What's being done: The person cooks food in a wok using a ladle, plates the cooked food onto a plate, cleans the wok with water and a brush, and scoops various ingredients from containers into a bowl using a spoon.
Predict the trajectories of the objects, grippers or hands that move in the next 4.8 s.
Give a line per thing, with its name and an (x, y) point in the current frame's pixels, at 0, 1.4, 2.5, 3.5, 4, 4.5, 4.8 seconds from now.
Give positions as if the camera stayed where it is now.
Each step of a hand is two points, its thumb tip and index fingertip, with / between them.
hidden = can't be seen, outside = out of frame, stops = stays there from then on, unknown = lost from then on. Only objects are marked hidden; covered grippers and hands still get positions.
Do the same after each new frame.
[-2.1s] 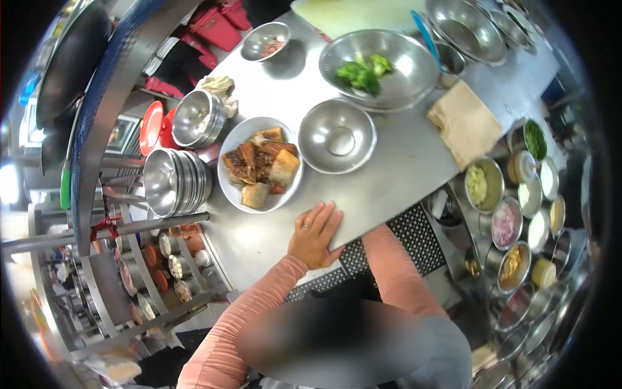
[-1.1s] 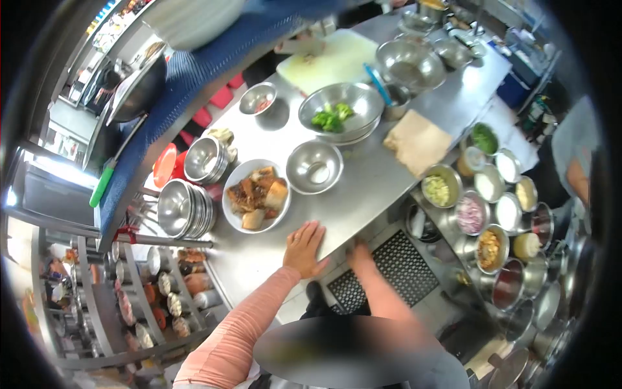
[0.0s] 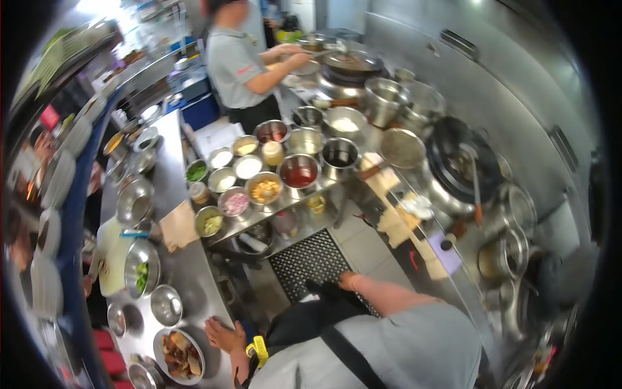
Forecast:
long steel ladle with wooden handle: (475, 178) (474, 173) (480, 173) (559, 229) (536, 208) (498, 180) (485, 175)
left hand: (236, 325)/(210, 319) (305, 268)/(291, 250) (325, 257)/(323, 252) (326, 261)/(319, 257) (331, 255)/(324, 251) (331, 268)/(324, 265) (334, 268)/(326, 267)
right hand: (338, 285)/(341, 282) (470, 200)/(479, 187) (472, 204)/(472, 200) (540, 211)/(547, 224) (539, 216)/(538, 217) (499, 203)/(500, 200) (473, 217)/(480, 206)

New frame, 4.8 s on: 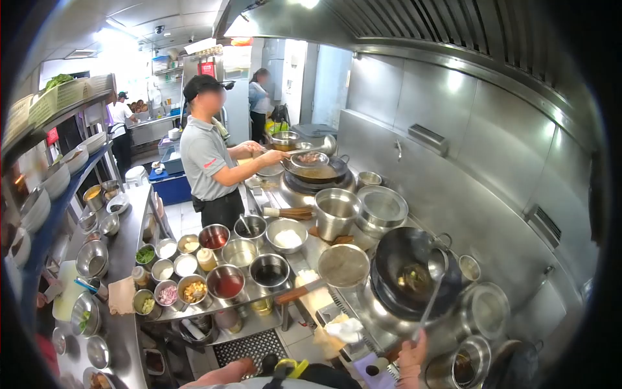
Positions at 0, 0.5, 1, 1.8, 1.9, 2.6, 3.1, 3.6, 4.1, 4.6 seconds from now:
long steel ladle with wooden handle: (433, 293) (429, 301) (430, 298) (448, 290) (463, 283) (417, 282) (427, 289) (411, 280) (419, 289) (436, 298)
left hand: (257, 372)/(252, 369) (258, 367)/(253, 361) (261, 369)/(257, 362) (260, 365)/(261, 358) (263, 363)/(262, 357) (288, 340)/(292, 334) (259, 345)/(261, 341) (257, 344)/(259, 339) (263, 349)/(262, 347) (267, 351)/(267, 349)
right hand: (406, 344)/(419, 330) (396, 351)/(406, 339) (396, 349)/(401, 338) (409, 344)/(428, 332) (419, 343)/(441, 329) (402, 326)/(414, 311) (402, 325)/(417, 314) (398, 323)/(411, 305) (403, 335)/(416, 318) (416, 330)/(429, 318)

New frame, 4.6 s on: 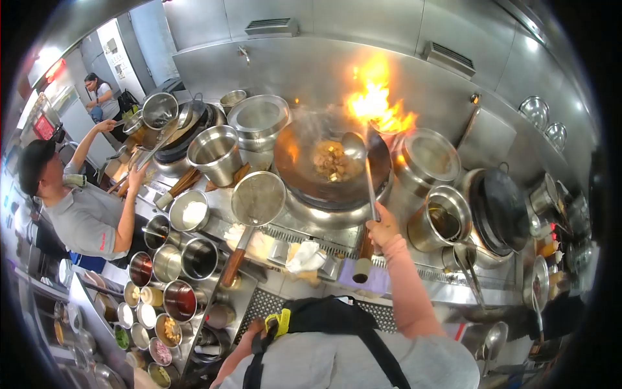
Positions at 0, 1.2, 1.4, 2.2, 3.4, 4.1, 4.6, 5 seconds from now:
long steel ladle with wooden handle: (369, 178) (406, 176) (435, 165) (222, 203) (186, 230) (187, 227) (300, 181) (348, 179)
left hand: (266, 321)/(264, 319) (337, 302)/(336, 295) (301, 306)/(299, 301) (178, 242)/(179, 240) (182, 228)/(184, 227) (179, 231)/(183, 231) (209, 240)/(211, 236) (279, 250)/(280, 242)
right hand: (371, 222)/(376, 201) (423, 234)/(429, 209) (436, 194)/(437, 179) (258, 254)/(263, 227) (214, 266)/(207, 245) (214, 245)/(212, 235) (324, 229)/(327, 209) (353, 224)/(359, 206)

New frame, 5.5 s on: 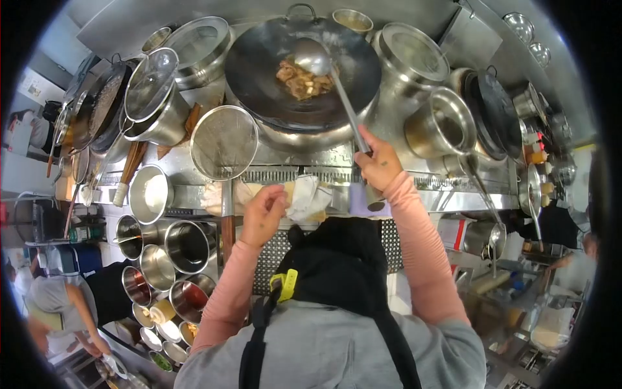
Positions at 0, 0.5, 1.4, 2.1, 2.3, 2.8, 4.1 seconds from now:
long steel ladle with wooden handle: (343, 97) (351, 94) (346, 93) (352, 71) (334, 87) (365, 89) (161, 217)
left hand: (282, 200)/(283, 191) (285, 208)/(284, 199) (309, 238)/(313, 234) (352, 231)/(353, 220) (359, 227)/(360, 216) (360, 225)/(364, 214) (148, 220)/(148, 222)
right hand: (359, 156)/(361, 128) (368, 154)/(369, 128) (366, 149)/(364, 121) (369, 124)/(366, 103) (363, 139)/(358, 113) (405, 146)/(399, 121) (210, 248)/(196, 223)

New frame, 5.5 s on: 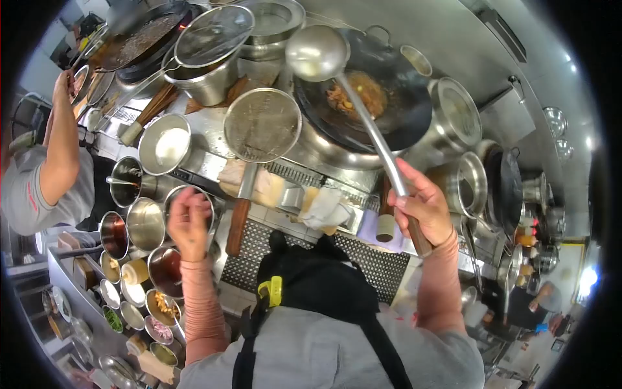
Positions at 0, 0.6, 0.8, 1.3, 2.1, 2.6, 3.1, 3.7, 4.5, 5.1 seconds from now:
long steel ladle with wooden handle: (361, 109) (404, 128) (410, 134) (403, 138) (421, 170) (426, 135) (421, 181) (409, 139) (407, 183) (417, 152)
large black wok: (363, 92) (363, 92) (363, 92) (363, 92) (362, 98) (357, 114) (361, 111) (362, 103) (360, 108) (364, 110)
white cloth: (327, 209) (327, 209) (333, 204) (313, 183) (350, 163) (338, 205) (360, 169) (355, 168) (358, 170) (361, 193)
left hand: (199, 200)/(194, 189) (329, 226)/(337, 192) (323, 221)/(330, 190) (321, 178)/(331, 174) (363, 152)/(366, 153) (350, 193)/(357, 192) (372, 158)/(378, 161) (366, 159)/(369, 162) (371, 155)/(375, 158) (369, 188)/(374, 186)
right hand: (400, 200)/(395, 164) (416, 205)/(417, 178) (416, 204)/(419, 179) (408, 203)/(413, 179) (448, 269)/(454, 234) (443, 219)/(446, 187) (467, 274)/(465, 241) (402, 231)/(417, 206) (433, 263)/(440, 239) (418, 227)/(430, 202)

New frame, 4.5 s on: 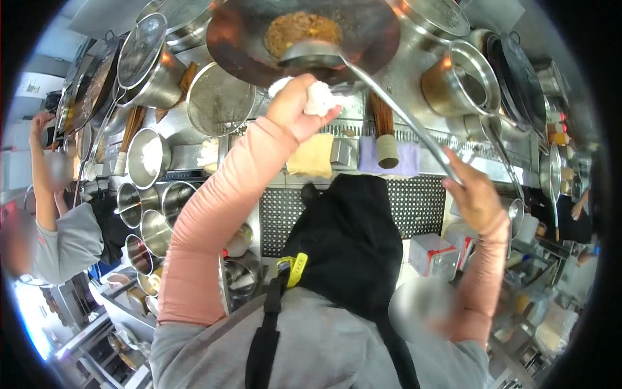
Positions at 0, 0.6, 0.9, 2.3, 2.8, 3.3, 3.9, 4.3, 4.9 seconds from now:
long steel ladle with wooden handle: (374, 88) (363, 44) (368, 61) (377, 102) (382, 350) (326, 350) (318, 364) (327, 383) outside
large black wok: (303, 35) (313, 35) (314, 26) (299, 66) (308, 303) (312, 347) (313, 350) (315, 354) (319, 366)
white cloth: (311, 95) (332, 120) (331, 105) (343, 163) (388, 326) (382, 346) (375, 352) (376, 352) (385, 362)
left hand: (314, 73)/(322, 75) (333, 110)/(340, 106) (332, 87)/(341, 86) (346, 152)/(347, 148) (388, 324)/(389, 319) (378, 345)/(374, 346) (370, 352)/(370, 352) (372, 354)/(370, 351) (380, 363)/(382, 361)
right hand: (447, 180)/(446, 145) (411, 137)/(414, 100) (442, 171)/(427, 174) (462, 167)/(444, 142) (459, 304)/(428, 294) (403, 319)/(381, 314) (395, 332)/(379, 328) (396, 346)/(383, 343) (405, 381)/(390, 381)

